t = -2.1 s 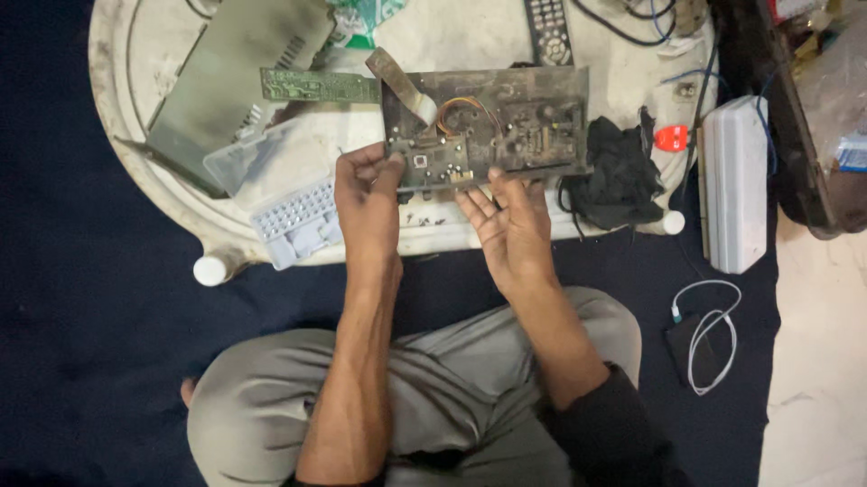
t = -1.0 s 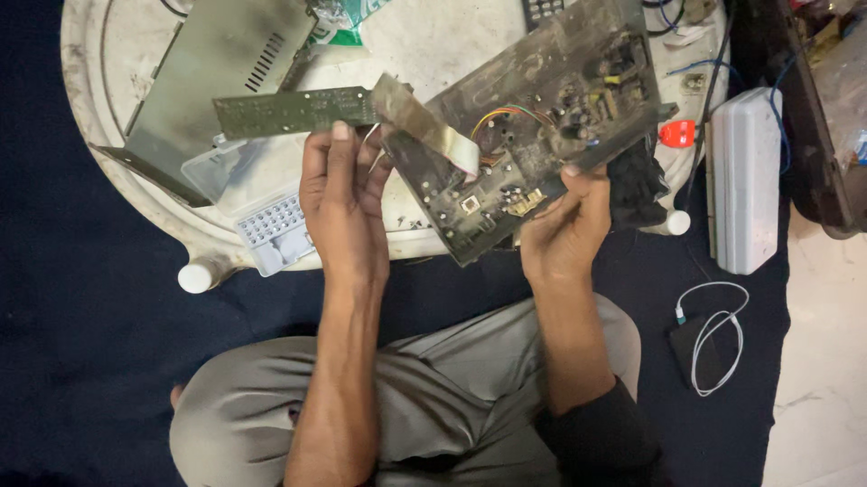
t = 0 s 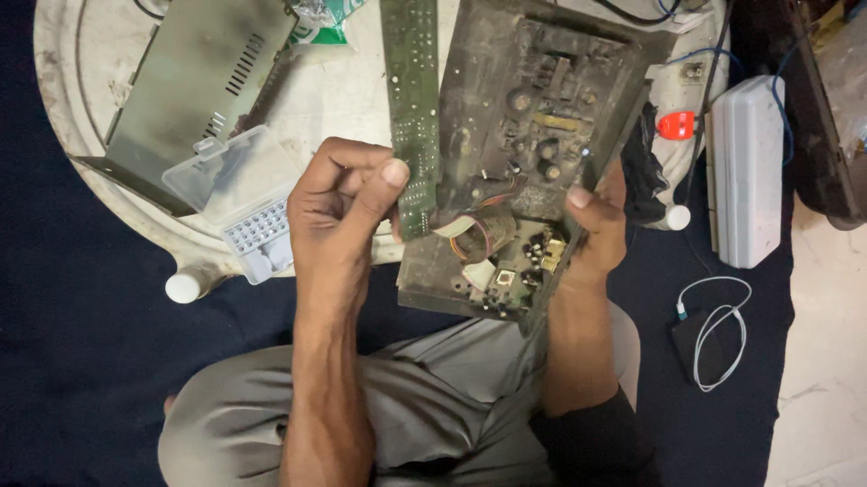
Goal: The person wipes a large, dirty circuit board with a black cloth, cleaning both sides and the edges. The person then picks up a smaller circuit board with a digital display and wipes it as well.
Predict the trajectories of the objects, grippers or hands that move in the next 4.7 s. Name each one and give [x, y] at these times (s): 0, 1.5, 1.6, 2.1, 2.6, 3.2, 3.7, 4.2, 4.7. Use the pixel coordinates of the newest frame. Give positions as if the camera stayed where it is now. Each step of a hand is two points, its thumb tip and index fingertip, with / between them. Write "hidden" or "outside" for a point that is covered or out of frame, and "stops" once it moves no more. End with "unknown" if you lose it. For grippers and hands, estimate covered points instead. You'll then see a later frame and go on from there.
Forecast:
dusty metal chassis with large circuit board: [526, 157] [504, 186] [500, 188] [494, 187] [500, 185] [480, 199] [488, 183] stops
narrow green and orange circuit board with digital display: [413, 108] [343, 109] [341, 108] [355, 119] [383, 132] [383, 146] [378, 138] [384, 147] [380, 146]
left hand: [397, 168]/[391, 167] [322, 150]/[352, 144] [324, 141]/[350, 141] [328, 142]/[352, 136] [350, 160]/[381, 142] [372, 171]/[389, 144] [383, 187]/[374, 140] [391, 207]/[381, 155] [385, 195]/[380, 160]
right hand: [585, 197]/[572, 129] [563, 193]/[564, 117] [559, 191]/[557, 121] [570, 190]/[562, 177] [583, 167]/[539, 154] [540, 157]/[500, 162] [553, 198]/[550, 183] [572, 176]/[538, 164] [536, 200]/[560, 192]

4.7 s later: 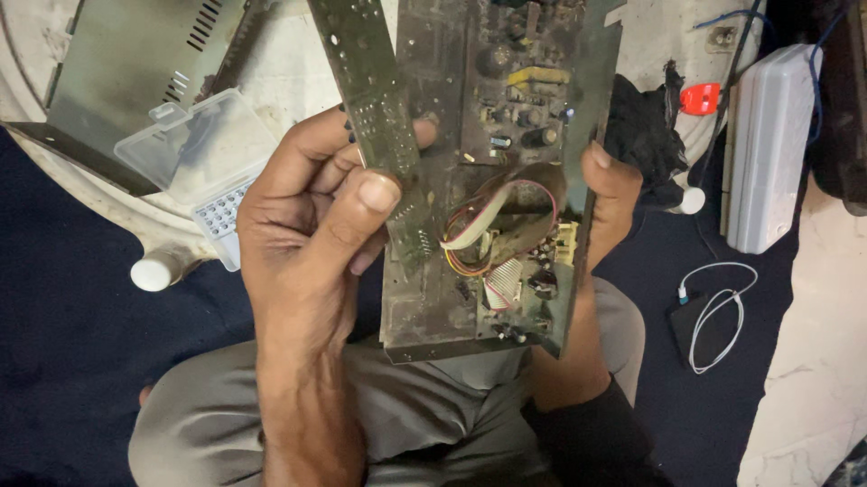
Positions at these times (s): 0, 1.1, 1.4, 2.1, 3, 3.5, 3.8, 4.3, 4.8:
dusty metal chassis with large circuit board: [499, 156] [509, 156] [500, 141] [467, 174] [502, 151] [488, 118] [494, 129] [535, 99] [530, 87]
narrow green and orange circuit board with digital display: [374, 115] [391, 121] [383, 106] [380, 124] [504, 142] [549, 156] [563, 171] [601, 146] [585, 141]
left hand: [381, 183]/[373, 132] [388, 190]/[389, 134] [390, 168]/[388, 119] [421, 188]/[398, 135] [511, 233]/[441, 126] [525, 252]/[508, 138] [529, 258]/[466, 133] [398, 211]/[446, 155] [404, 238]/[417, 159]
right hand: [553, 177]/[581, 169] [588, 162]/[577, 141] [579, 166]/[561, 147] [546, 174]/[511, 101] [553, 172]/[598, 67] [549, 181]/[521, 125] [568, 204]/[526, 122] [625, 171]/[592, 88] [606, 166]/[582, 84]

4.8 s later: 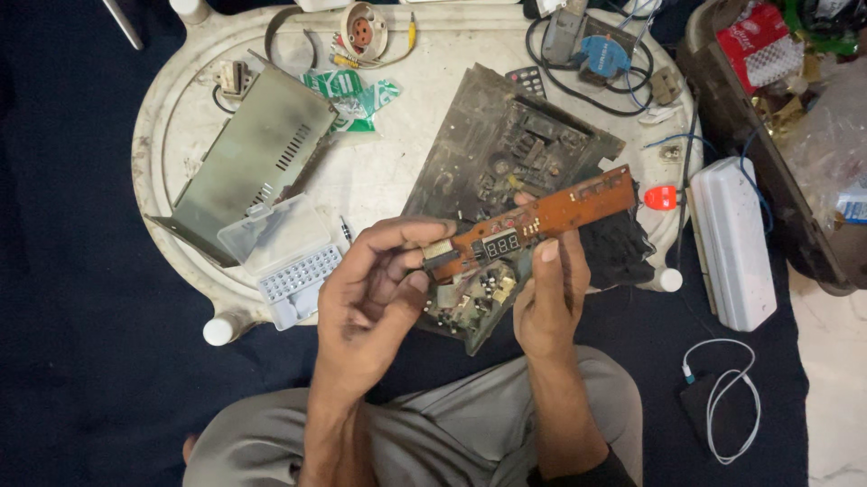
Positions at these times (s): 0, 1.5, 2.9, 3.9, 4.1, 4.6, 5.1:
dusty metal chassis with large circuit board: [501, 203] [499, 190] [491, 188] [493, 191] [492, 190] [490, 191] [484, 191]
narrow green and orange circuit board with digital display: [531, 225] [518, 232] [516, 231] [515, 234] [515, 236] [514, 234] [512, 229]
left hand: [423, 280]/[430, 231] [444, 252]/[416, 240] [445, 255]/[422, 233] [451, 265]/[424, 233] [456, 256]/[422, 232] [453, 260]/[423, 237] [438, 254]/[415, 235]
right hand: [554, 243]/[536, 201] [528, 258]/[520, 216] [517, 265]/[514, 245] [530, 261]/[518, 223] [528, 262]/[514, 222] [531, 257]/[518, 218] [530, 252]/[514, 215]

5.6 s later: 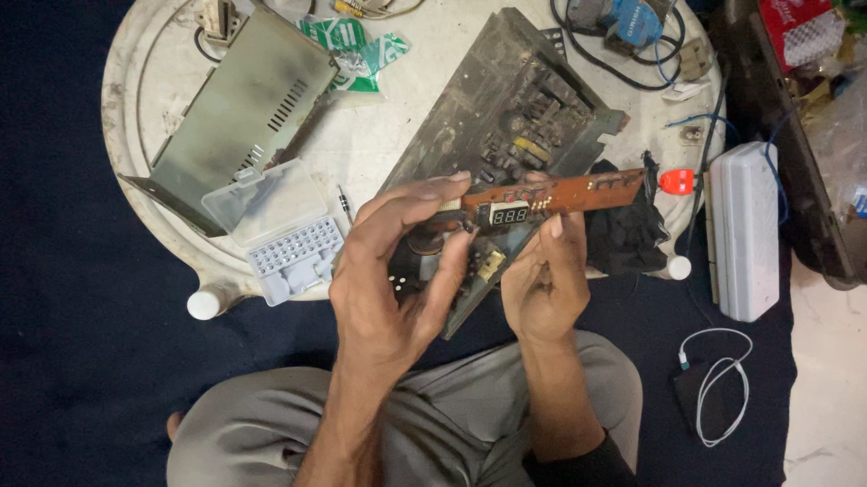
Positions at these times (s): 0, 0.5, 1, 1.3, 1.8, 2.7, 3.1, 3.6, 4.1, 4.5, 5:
dusty metal chassis with large circuit board: [501, 157] [496, 157] [504, 154] [502, 156] [513, 159] [524, 157] [523, 158] [512, 163] stops
narrow green and orange circuit board with digital display: [542, 200] [539, 199] [544, 198] [536, 202] [544, 209] [547, 215] [546, 212] [532, 212] [526, 210] [515, 210] [517, 204]
left hand: [470, 231]/[423, 198] [463, 231]/[438, 209] [484, 243]/[472, 196] [473, 232]/[460, 218] [478, 241]/[426, 205] [469, 239]/[448, 216] [470, 244]/[468, 223] [479, 240]/[457, 213] [467, 246]/[480, 208] [463, 246]/[476, 206] [462, 251]/[492, 201]
right hand: [557, 224]/[538, 178] [554, 223]/[534, 182] [560, 223]/[540, 181] [553, 229]/[534, 184] [561, 232]/[545, 188] [556, 238]/[548, 193] [556, 236]/[545, 195] [548, 238]/[529, 195] [540, 233]/[521, 190] [529, 233]/[515, 194] [529, 226]/[513, 188]

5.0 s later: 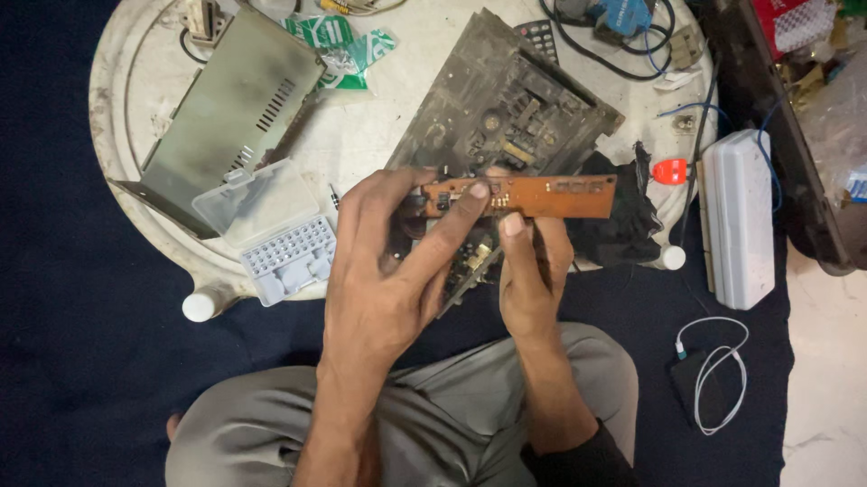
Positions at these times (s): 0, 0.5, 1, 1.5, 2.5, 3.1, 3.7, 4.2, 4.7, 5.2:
dusty metal chassis with large circuit board: [496, 157] [490, 167] [497, 168] [501, 159] [502, 159] [501, 158] [496, 160] [461, 173] [452, 174] [443, 177]
narrow green and orange circuit board with digital display: [507, 198] [504, 198] [514, 214] [518, 236] [513, 236] [509, 236] [504, 240] [486, 246] [484, 251] [469, 248]
left hand: [453, 246]/[480, 195] [452, 233]/[467, 191] [466, 238]/[446, 196] [450, 236]/[433, 209] [464, 241]/[430, 210] [457, 245]/[431, 211] [463, 248]/[426, 211] [493, 268]/[475, 216] [488, 269]/[475, 230] [485, 267]/[463, 231]
right hand: [520, 219]/[504, 182] [511, 219]/[498, 184] [515, 243]/[525, 211] [509, 255]/[507, 218] [500, 254]/[498, 220] [497, 253]/[497, 220] [494, 255]/[492, 224] [470, 259]/[468, 230] [463, 265]/[462, 244] [446, 257]/[442, 224]

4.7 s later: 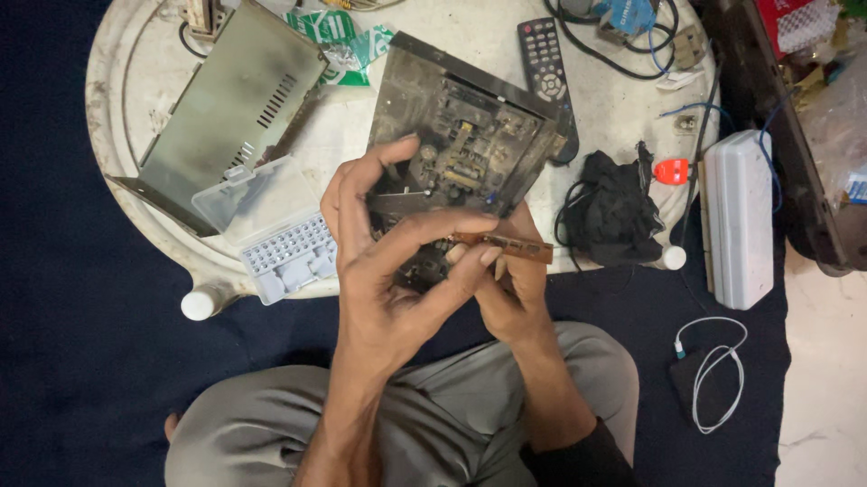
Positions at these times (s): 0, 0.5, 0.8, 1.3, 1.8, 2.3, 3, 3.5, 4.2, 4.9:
dusty metal chassis with large circuit board: [452, 165] [444, 168] [439, 169] [472, 168] [487, 160] [493, 153] [499, 151] stops
narrow green and orange circuit board with digital display: [485, 243] [470, 240] [460, 239] [493, 218] [506, 232] stops
left hand: [489, 262]/[478, 221] [487, 259]/[465, 223] [490, 259]/[459, 220] [443, 242]/[435, 190] [446, 239]/[442, 209] stops
right hand: [463, 258]/[462, 236] [446, 250]/[443, 216] [438, 250]/[432, 215] [492, 242]/[482, 209] [503, 255]/[501, 220] [504, 250]/[502, 220] stops

